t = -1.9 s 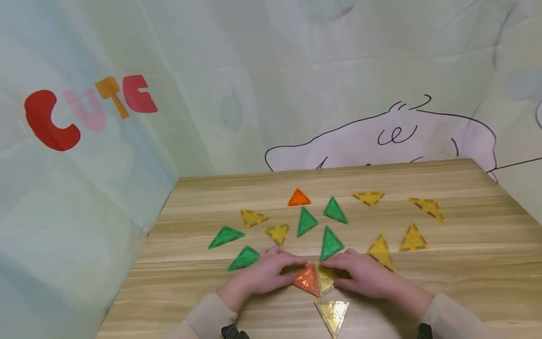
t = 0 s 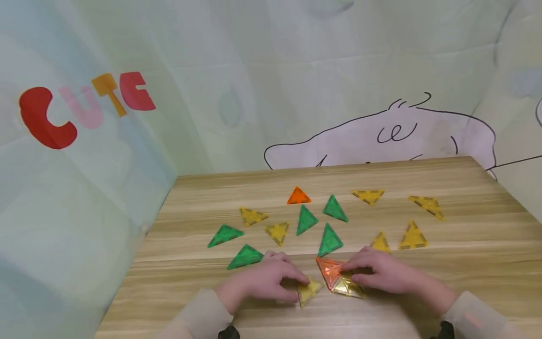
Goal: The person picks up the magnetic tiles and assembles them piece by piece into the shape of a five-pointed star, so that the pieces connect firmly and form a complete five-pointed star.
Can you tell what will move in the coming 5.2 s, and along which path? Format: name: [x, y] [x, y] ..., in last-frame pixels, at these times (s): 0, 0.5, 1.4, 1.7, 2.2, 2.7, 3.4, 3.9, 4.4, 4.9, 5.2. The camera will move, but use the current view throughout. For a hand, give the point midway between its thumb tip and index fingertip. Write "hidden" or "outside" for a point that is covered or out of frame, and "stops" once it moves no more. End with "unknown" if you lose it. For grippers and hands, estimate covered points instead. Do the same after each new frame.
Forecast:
orange triangle tile: [329, 271] [322, 271] [312, 272] [309, 273] [305, 272] [305, 271] [324, 276] [332, 276] [330, 272] [322, 268] [312, 265]
yellow equilateral triangle tile: [346, 286] [338, 287] [329, 286] [326, 285] [322, 281] [323, 280] [341, 290] [348, 290] [346, 287] [339, 283] [328, 279]
yellow equilateral triangle tile: [308, 291] [306, 277] [295, 279] [293, 282] [289, 281] [288, 280] [305, 282] [313, 283] [310, 278] [303, 273] [294, 271]
yellow equilateral triangle tile: [278, 233] [278, 233] [278, 233] [278, 233] [278, 233] [279, 231] [287, 256] [286, 279] [295, 302] [298, 297] [289, 298]
left hand: [295, 289] [293, 281] [286, 277] [283, 277] [280, 276] [273, 244] [275, 261] [275, 281] [280, 300] [284, 299] [280, 294]
right hand: [333, 271] [327, 273] [318, 272] [316, 274] [312, 271] [315, 270] [332, 283] [341, 282] [337, 281] [329, 277] [320, 276]

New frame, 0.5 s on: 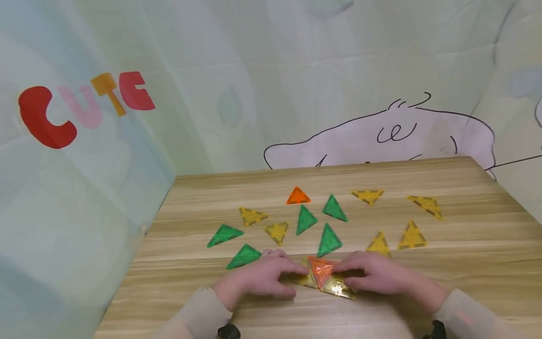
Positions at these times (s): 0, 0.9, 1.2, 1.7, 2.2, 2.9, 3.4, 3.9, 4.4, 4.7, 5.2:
orange triangle tile: [321, 270] [312, 271] [309, 273] [305, 272] [304, 271] [323, 275] [331, 276] [329, 272] [322, 267] [311, 265] [305, 265]
yellow equilateral triangle tile: [337, 286] [328, 286] [326, 285] [321, 281] [323, 280] [340, 289] [347, 290] [346, 287] [338, 283] [327, 278] [321, 277]
yellow equilateral triangle tile: [305, 277] [295, 279] [293, 281] [288, 281] [287, 279] [304, 282] [312, 283] [309, 277] [303, 273] [293, 270] [289, 274]
yellow equilateral triangle tile: [277, 232] [277, 232] [277, 232] [277, 232] [279, 231] [287, 256] [285, 279] [294, 301] [298, 296] [289, 298] [285, 297]
left hand: [292, 281] [285, 277] [283, 277] [279, 276] [273, 244] [275, 261] [274, 281] [280, 300] [283, 298] [279, 294] [279, 277]
right hand: [326, 273] [317, 271] [315, 273] [311, 271] [315, 270] [332, 283] [340, 281] [337, 281] [329, 277] [320, 276] [312, 261]

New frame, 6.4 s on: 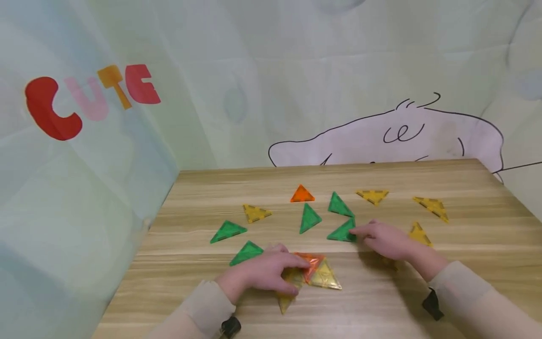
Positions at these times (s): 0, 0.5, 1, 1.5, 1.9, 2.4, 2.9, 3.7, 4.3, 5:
orange triangle tile: [313, 263] [310, 264] [310, 267] [311, 267] [307, 271] [303, 272] [303, 273] [307, 256] stops
yellow equilateral triangle tile: [324, 276] [323, 278] [322, 281] [323, 281] [319, 285] [317, 286] [316, 286] [320, 266] stops
yellow equilateral triangle tile: [293, 275] [291, 277] [291, 280] [291, 280] [288, 283] [284, 284] [282, 283] [291, 270] stops
yellow equilateral triangle tile: [285, 299] [285, 302] [285, 307] [285, 306] [282, 311] [277, 313] [277, 312] [287, 296] [288, 296] [289, 290]
orange triangle tile: [302, 195] [302, 195] [295, 196] [282, 218] [284, 238] [313, 249] [340, 262] [342, 291] [325, 289] [325, 288]
left hand: [294, 277] [294, 279] [292, 283] [292, 283] [289, 286] [286, 288] [286, 285] [292, 271] [293, 273] [284, 275]
right hand: [343, 232] [307, 200] [287, 198] [274, 221] [280, 238] [308, 252] [337, 266] [342, 296] [323, 296] [322, 271]

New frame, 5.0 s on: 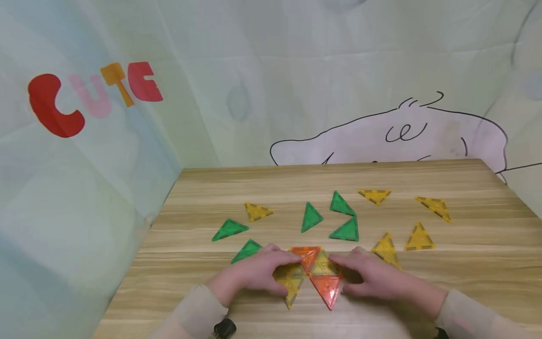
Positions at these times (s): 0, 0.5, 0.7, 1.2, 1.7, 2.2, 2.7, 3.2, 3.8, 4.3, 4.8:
orange triangle tile: [307, 257] [306, 257] [307, 258] [301, 258] [288, 264] [281, 268] [270, 267] stops
yellow equilateral triangle tile: [323, 266] [323, 266] [323, 266] [317, 267] [305, 273] [296, 277] [285, 277] stops
yellow equilateral triangle tile: [290, 268] [290, 268] [290, 267] [285, 269] [272, 274] [264, 278] [253, 277] stops
yellow equilateral triangle tile: [290, 289] [289, 289] [289, 289] [284, 291] [270, 297] [261, 301] [248, 300] stops
orange triangle tile: [327, 288] [327, 288] [326, 288] [322, 290] [308, 296] [299, 300] [287, 300] stops
green triangle tile: [247, 250] [247, 250] [247, 250] [247, 250] [247, 250] [247, 250] [247, 250] [253, 247] [262, 240] [275, 235] [286, 226]
left hand: [286, 274] [279, 273] [278, 271] [273, 273] [258, 278] [251, 280] [244, 274] [237, 251] [249, 242] [262, 234] [273, 230]
right hand: [324, 270] [321, 271] [320, 271] [315, 272] [300, 278] [292, 282] [282, 282] [309, 255] [337, 237] [324, 234] [307, 225]

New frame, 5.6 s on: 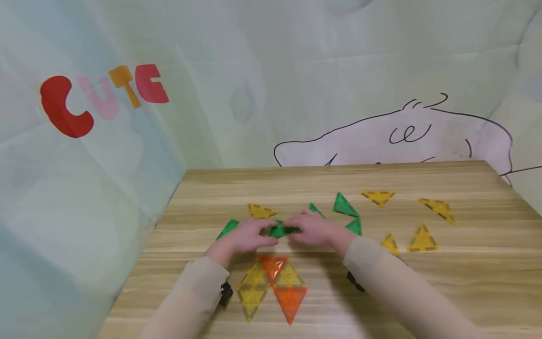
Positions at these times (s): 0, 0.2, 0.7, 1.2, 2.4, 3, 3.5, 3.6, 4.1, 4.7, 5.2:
orange triangle tile: [274, 267] [274, 267] [274, 267] [274, 267] [274, 267] [274, 267] [274, 267] [274, 267] [274, 267] [278, 268] [296, 268]
yellow equilateral triangle tile: [289, 277] [289, 277] [289, 277] [289, 277] [289, 277] [289, 277] [289, 277] [289, 277] [289, 277] [290, 277] [302, 287]
yellow equilateral triangle tile: [256, 277] [256, 277] [256, 277] [256, 277] [256, 277] [256, 277] [256, 277] [256, 277] [256, 277] [258, 276] [273, 277]
yellow equilateral triangle tile: [252, 300] [252, 300] [252, 300] [252, 300] [252, 300] [252, 300] [252, 300] [252, 300] [252, 300] [251, 297] [262, 288]
green triangle tile: [281, 230] [282, 228] [289, 229] [292, 225] [286, 223] stops
yellow right triangle tile: [260, 211] [260, 211] [260, 211] [264, 212] [273, 224] stops
green triangle tile: [229, 227] [229, 227] [229, 227] [229, 227] [229, 227] [229, 227] [234, 229] [234, 230] [256, 240] [286, 251] [308, 257]
yellow right triangle tile: [390, 244] [390, 244] [390, 244] [390, 244] [390, 244] [390, 244] [390, 244] [390, 244] [391, 253] [388, 262] [374, 268]
left hand: [270, 229] [275, 227] [264, 226] [252, 210] [260, 220] [247, 221] [225, 228] [224, 230] [242, 238] [271, 248] [294, 257]
right hand: [276, 230] [277, 232] [284, 226] [283, 224] [277, 222] [292, 217] [325, 223] [334, 226] [364, 245] [361, 253] [348, 254]

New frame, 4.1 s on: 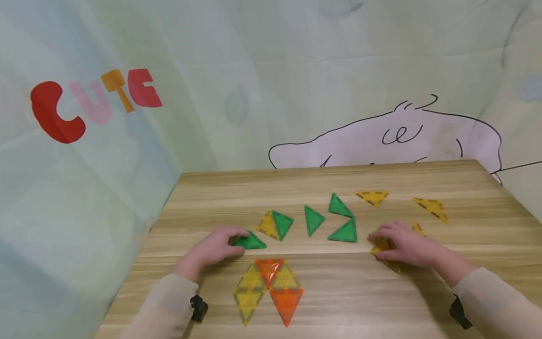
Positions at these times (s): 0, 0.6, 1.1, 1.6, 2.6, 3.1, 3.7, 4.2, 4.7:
orange triangle tile: [269, 270] [274, 271] [292, 270] [292, 268] [249, 263] [236, 257] stops
yellow equilateral triangle tile: [285, 279] [286, 279] [298, 289] [297, 288] [257, 280] [246, 269] hidden hidden hidden
yellow equilateral triangle tile: [252, 279] [254, 279] [269, 279] hidden hidden hidden [215, 264] stops
yellow equilateral triangle tile: [247, 303] [247, 300] [258, 291] [258, 292] [218, 293] [207, 289] [205, 282] [204, 277] [204, 277]
orange triangle tile: [286, 303] [285, 304] [291, 311] [290, 311] [250, 302] [242, 291] [249, 294] stops
green triangle tile: [251, 242] [281, 252] [303, 258] [301, 257] [320, 256] [320, 256] [320, 257] [315, 258] [312, 261]
yellow right triangle tile: [384, 251] [382, 262] [368, 267] [372, 252] hidden hidden [370, 268] [370, 272] [362, 274]
left hand: [238, 241] [267, 251] [290, 259] [290, 259] [241, 250] [227, 243] [279, 252] [292, 262] [296, 264]
right hand: [360, 245] [356, 253] [344, 255] [302, 263] [326, 264] [327, 264] [354, 265] stops

